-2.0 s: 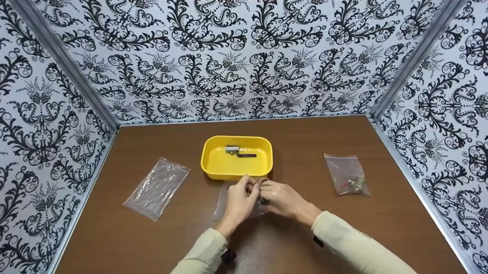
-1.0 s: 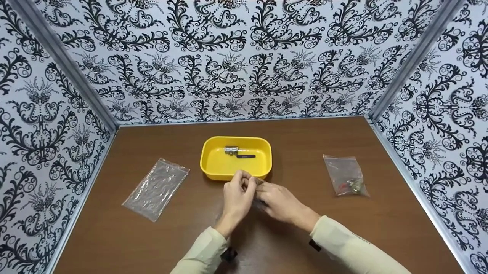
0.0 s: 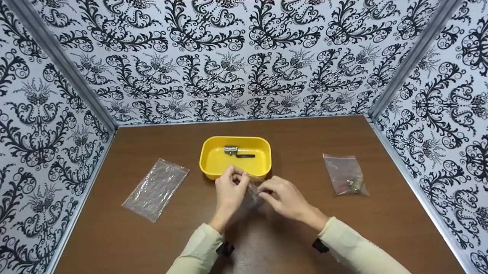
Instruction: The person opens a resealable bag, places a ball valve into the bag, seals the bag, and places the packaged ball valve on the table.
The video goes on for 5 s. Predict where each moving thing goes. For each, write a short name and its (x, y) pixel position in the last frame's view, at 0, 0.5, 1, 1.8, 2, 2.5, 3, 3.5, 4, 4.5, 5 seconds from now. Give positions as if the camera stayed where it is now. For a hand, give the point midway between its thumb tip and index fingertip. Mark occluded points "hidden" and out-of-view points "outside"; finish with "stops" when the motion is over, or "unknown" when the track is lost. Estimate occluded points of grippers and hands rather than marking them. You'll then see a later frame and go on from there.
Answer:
clear resealable bag: (251, 202) (270, 218) (275, 215) (270, 194) (270, 192) (256, 195) (254, 202) stops
large silver ball valve: hidden (263, 206) (267, 202) (261, 193) (261, 193) (257, 194) (260, 200) stops
left hand: (247, 177) (248, 179) (253, 181) (247, 182) (249, 181) (256, 182) (260, 186) stops
right hand: (259, 196) (261, 188) (269, 190) (284, 175) (284, 174) (265, 185) (259, 187) stops

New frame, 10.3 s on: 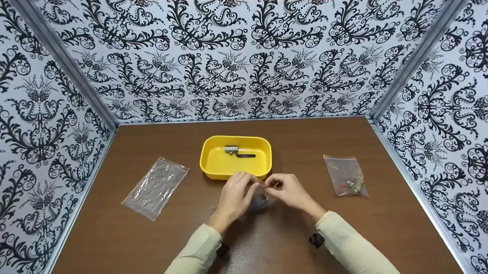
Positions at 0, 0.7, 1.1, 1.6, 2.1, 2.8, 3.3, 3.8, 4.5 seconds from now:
right hand: (265, 190) (264, 190) (264, 189) (268, 191) (269, 191) (271, 192) (272, 193) (274, 193) (277, 195)

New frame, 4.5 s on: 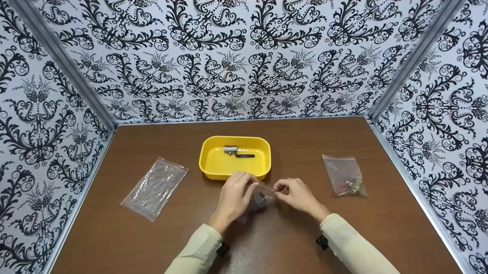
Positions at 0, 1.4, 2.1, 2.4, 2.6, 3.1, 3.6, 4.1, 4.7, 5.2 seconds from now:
clear resealable bag: (258, 200) (258, 201) (256, 192) (259, 187) (261, 186) (270, 189) (274, 191) (273, 191) (269, 190) (268, 189)
large silver ball valve: (260, 199) (260, 200) (261, 188) (267, 182) (270, 182) stops
left hand: (260, 185) (259, 184) (240, 175) (237, 174) (236, 174) (262, 174) (273, 173) (270, 173) (264, 175) (258, 175)
right hand: (276, 195) (279, 197) (279, 180) (281, 173) (281, 171) (277, 173) stops

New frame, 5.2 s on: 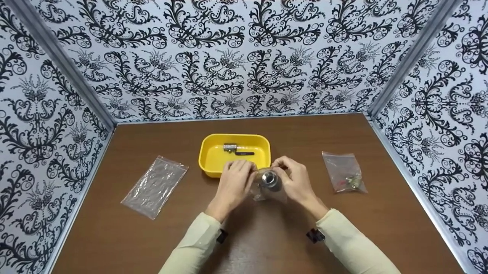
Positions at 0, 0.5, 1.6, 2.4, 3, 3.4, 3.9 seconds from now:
clear resealable bag: (268, 186) (267, 185) (265, 183) (264, 182) (262, 187) (266, 188) (278, 184)
large silver ball valve: (271, 180) (271, 180) (272, 179) (268, 180) (262, 186) (269, 185) (283, 181)
left hand: (257, 173) (250, 173) (235, 175) (252, 174) (260, 173) (258, 171) (248, 167)
right hand: (274, 170) (276, 169) (279, 167) (286, 168) (269, 188) (269, 189) (286, 181)

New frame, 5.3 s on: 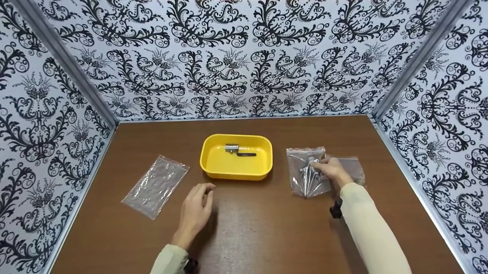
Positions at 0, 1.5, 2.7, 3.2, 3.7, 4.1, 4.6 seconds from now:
empty clear resealable bag: (156, 187) (156, 187) (155, 187) (155, 185) (157, 186) (154, 194) (162, 197)
left hand: (214, 191) (208, 194) (192, 175) (191, 177) (186, 181) (181, 180) (188, 180)
right hand: (315, 167) (321, 164) (271, 197) (257, 206) (255, 207) (253, 208) (247, 208)

